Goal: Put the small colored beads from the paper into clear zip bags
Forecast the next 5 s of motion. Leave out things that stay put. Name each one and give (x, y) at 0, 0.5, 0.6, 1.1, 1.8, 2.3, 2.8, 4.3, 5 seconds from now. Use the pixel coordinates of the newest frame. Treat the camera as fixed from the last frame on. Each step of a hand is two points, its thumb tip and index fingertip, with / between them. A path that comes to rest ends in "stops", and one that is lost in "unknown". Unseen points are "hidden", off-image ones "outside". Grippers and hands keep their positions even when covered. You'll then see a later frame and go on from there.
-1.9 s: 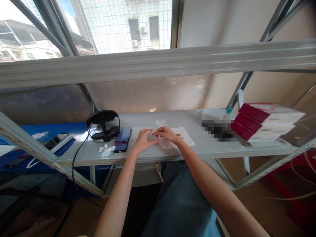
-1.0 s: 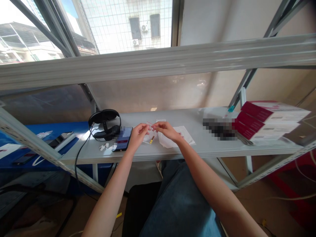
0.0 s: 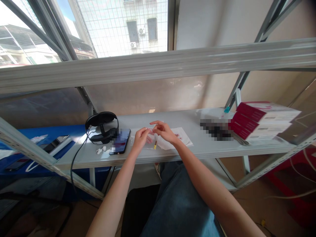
clear zip bag with yellow and red beads: (153, 138) (154, 136) (154, 136) (159, 121) (157, 125) (156, 122) (156, 117) (139, 138) (137, 137)
clear zip bag with a few beads: (158, 124) (158, 124) (158, 124) (158, 124) (156, 125) (155, 123) (156, 118) (139, 137) (137, 136)
stack of empty clear zip bags: (147, 144) (147, 144) (147, 144) (147, 135) (147, 136) (150, 137) (150, 141) stops
left hand: (150, 129)/(152, 133) (153, 127)/(153, 130) (153, 127)/(154, 130) (149, 136)/(145, 127) (150, 138)/(142, 129) (157, 137)/(148, 129) (152, 130)/(145, 126) (134, 141)/(137, 133) (137, 149)/(139, 145)
right hand: (154, 130)/(150, 125) (155, 128)/(152, 119) (155, 127)/(153, 118) (164, 119)/(166, 112) (158, 128)/(163, 118) (159, 124)/(161, 114) (157, 118)/(161, 109) (151, 140)/(149, 128) (151, 138)/(149, 128)

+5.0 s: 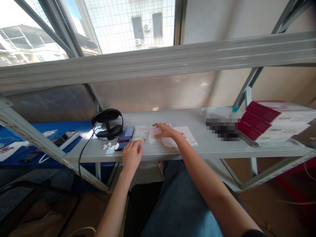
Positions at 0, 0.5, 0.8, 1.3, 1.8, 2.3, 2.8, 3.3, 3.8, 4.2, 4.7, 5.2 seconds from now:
clear zip bag with red seal: (154, 136) (154, 136) (154, 136) (154, 136) (153, 133) (157, 125) (162, 128) (164, 131) stops
left hand: (141, 146)/(143, 142) (143, 143)/(146, 139) (141, 140)/(144, 138) (139, 138)/(140, 138) (146, 140)/(146, 138) (163, 127)/(157, 119) (168, 132)/(164, 123) (169, 135)/(165, 127) stops
right hand: (155, 136)/(153, 126) (156, 134)/(153, 125) (156, 130)/(155, 128) (156, 131)/(156, 129) (158, 126)/(158, 127) (161, 123)/(163, 124) (165, 127)/(167, 129) (175, 128)/(174, 127) (171, 128)/(173, 129) (167, 128)/(167, 130) (177, 136)/(177, 135) (171, 129)/(171, 130)

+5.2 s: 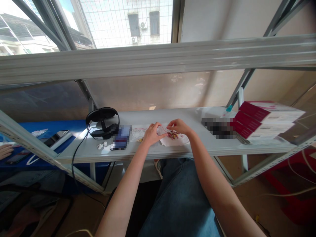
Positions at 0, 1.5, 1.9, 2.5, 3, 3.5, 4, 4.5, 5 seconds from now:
clear zip bag with red seal: (161, 130) (161, 130) (161, 130) (161, 130) (161, 130) (160, 129) (156, 125) stops
left hand: (167, 135)/(162, 126) (167, 135)/(162, 126) (167, 135)/(162, 126) (167, 134)/(162, 126) (166, 134)/(161, 125) (166, 132)/(161, 124) (161, 127)/(152, 117) (153, 122)/(152, 122) (155, 122)/(154, 121)
right hand: (168, 128)/(168, 129) (174, 130)/(171, 128) (171, 127)/(168, 125) (169, 126)/(168, 125) (170, 130)/(169, 127) (162, 124)/(162, 124) (162, 123)/(161, 118) (157, 128)/(157, 130) (158, 123)/(159, 127)

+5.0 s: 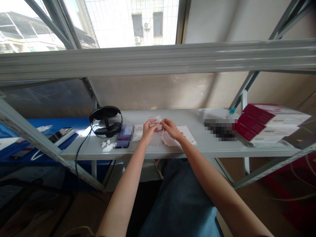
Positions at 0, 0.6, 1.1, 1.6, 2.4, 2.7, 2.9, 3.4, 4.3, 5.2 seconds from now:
clear zip bag with red seal: (157, 124) (157, 129) (158, 132) (157, 132) (154, 126) (143, 127) (142, 130) (144, 132) (141, 131) (141, 131)
clear zip bag with red seal: hidden hidden hidden hidden hidden (155, 134) (155, 134) (155, 133) (162, 129) (164, 128)
left hand: (158, 122)/(157, 121) (155, 122)/(156, 127) (157, 122)/(157, 128) (158, 123)/(158, 127) (146, 117)/(150, 120) (138, 118)/(139, 123) (140, 122)/(140, 125) (146, 125)/(145, 121) (167, 129)/(163, 125) (164, 130)/(165, 131)
right hand: (161, 122)/(161, 127) (161, 121)/(161, 128) (162, 122)/(163, 128) (162, 123)/(163, 129) (161, 122)/(160, 127) (159, 128)/(159, 125) (158, 129)/(158, 125) (161, 125)/(161, 126) (166, 123)/(165, 125) (167, 123)/(167, 123)

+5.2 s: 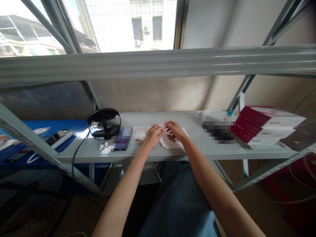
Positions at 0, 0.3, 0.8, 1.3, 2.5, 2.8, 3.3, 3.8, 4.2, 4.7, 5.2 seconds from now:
left hand: (162, 132)/(163, 133) (164, 133)/(163, 131) (168, 135)/(163, 125) stops
right hand: (165, 125)/(165, 125) (166, 128)/(166, 125) (164, 131)/(163, 129) (163, 129)/(164, 132) (170, 136)/(168, 137) (169, 136)/(167, 136) (167, 129)/(166, 130) (168, 132)/(167, 131) (171, 139)/(170, 139) (169, 132)/(169, 133) (172, 135)/(171, 133)

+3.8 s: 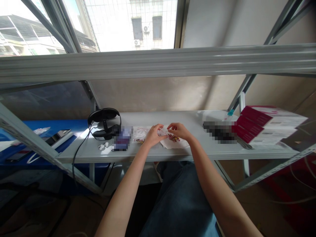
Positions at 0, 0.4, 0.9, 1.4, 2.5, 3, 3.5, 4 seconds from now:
right hand: (169, 132)/(167, 131) (172, 139)/(171, 139) (170, 132)/(170, 133) (173, 135)/(171, 133) (169, 131)/(168, 132) (172, 139)/(173, 139) (172, 139)/(173, 139) (171, 136)/(172, 137)

